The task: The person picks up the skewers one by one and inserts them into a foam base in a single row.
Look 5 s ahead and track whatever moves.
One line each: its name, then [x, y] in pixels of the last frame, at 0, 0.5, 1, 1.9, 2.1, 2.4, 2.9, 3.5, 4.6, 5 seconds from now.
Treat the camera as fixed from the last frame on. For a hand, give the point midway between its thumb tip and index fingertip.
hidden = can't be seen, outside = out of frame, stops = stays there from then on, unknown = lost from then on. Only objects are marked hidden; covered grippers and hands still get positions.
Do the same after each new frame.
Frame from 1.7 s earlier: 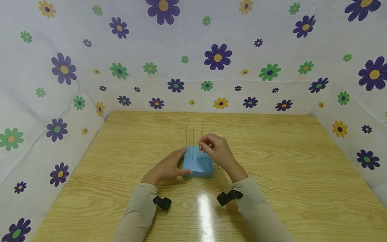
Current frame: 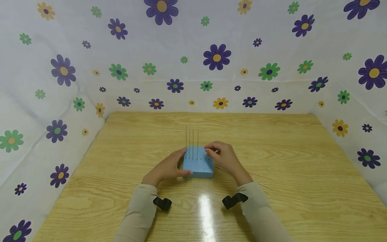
thin wooden skewer: [242, 170] [242, 170] [242, 170] [242, 170] [242, 170] [242, 170] [242, 170] [242, 168] [246, 167] [249, 156]
right hand: [206, 149] [223, 149] [242, 151] [253, 155] [254, 156] [253, 158] [248, 165] [246, 167] [249, 166] [251, 159]

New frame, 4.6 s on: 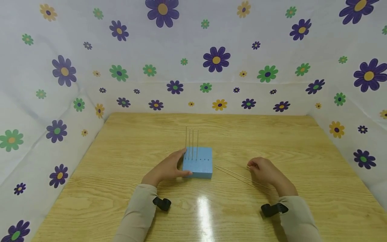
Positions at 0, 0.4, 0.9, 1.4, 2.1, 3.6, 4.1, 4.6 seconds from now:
thin wooden skewer: [245, 167] [248, 157] [248, 145] [243, 142] [225, 141] [204, 141] [203, 143] [203, 144]
right hand: [248, 167] [249, 160] [247, 151] [240, 146] [223, 143] [202, 147] [201, 152] [202, 152]

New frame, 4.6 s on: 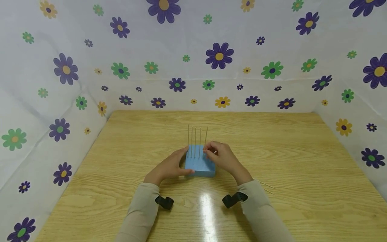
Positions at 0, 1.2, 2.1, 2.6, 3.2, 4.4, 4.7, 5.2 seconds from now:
thin wooden skewer: [246, 176] [246, 176] [246, 176] [246, 176] [246, 175] [251, 164] [252, 155] [251, 150]
right hand: [204, 151] [241, 156] [250, 166] [247, 169] [244, 172] [250, 163] [251, 158] [250, 153]

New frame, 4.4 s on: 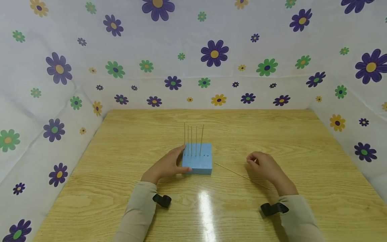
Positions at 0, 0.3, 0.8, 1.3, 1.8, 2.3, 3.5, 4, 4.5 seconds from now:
thin wooden skewer: [247, 161] [248, 152] [247, 147] [242, 141] [232, 137] [222, 135] [210, 134] [208, 136] [207, 139]
right hand: [247, 160] [247, 155] [246, 150] [240, 145] [230, 142] [220, 140] [209, 138] [207, 139] [205, 145]

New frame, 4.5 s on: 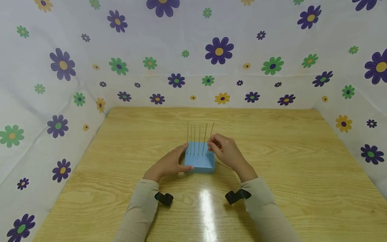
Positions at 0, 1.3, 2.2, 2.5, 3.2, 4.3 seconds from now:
right hand: [209, 144] [219, 147] [238, 156] [242, 160] [249, 167] [246, 175]

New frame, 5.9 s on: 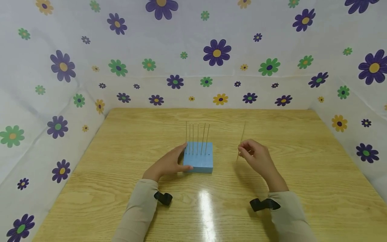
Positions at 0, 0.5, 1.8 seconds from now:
thin wooden skewer: [241, 142] [227, 137] [212, 139]
right hand: [238, 148] [225, 143] [211, 146]

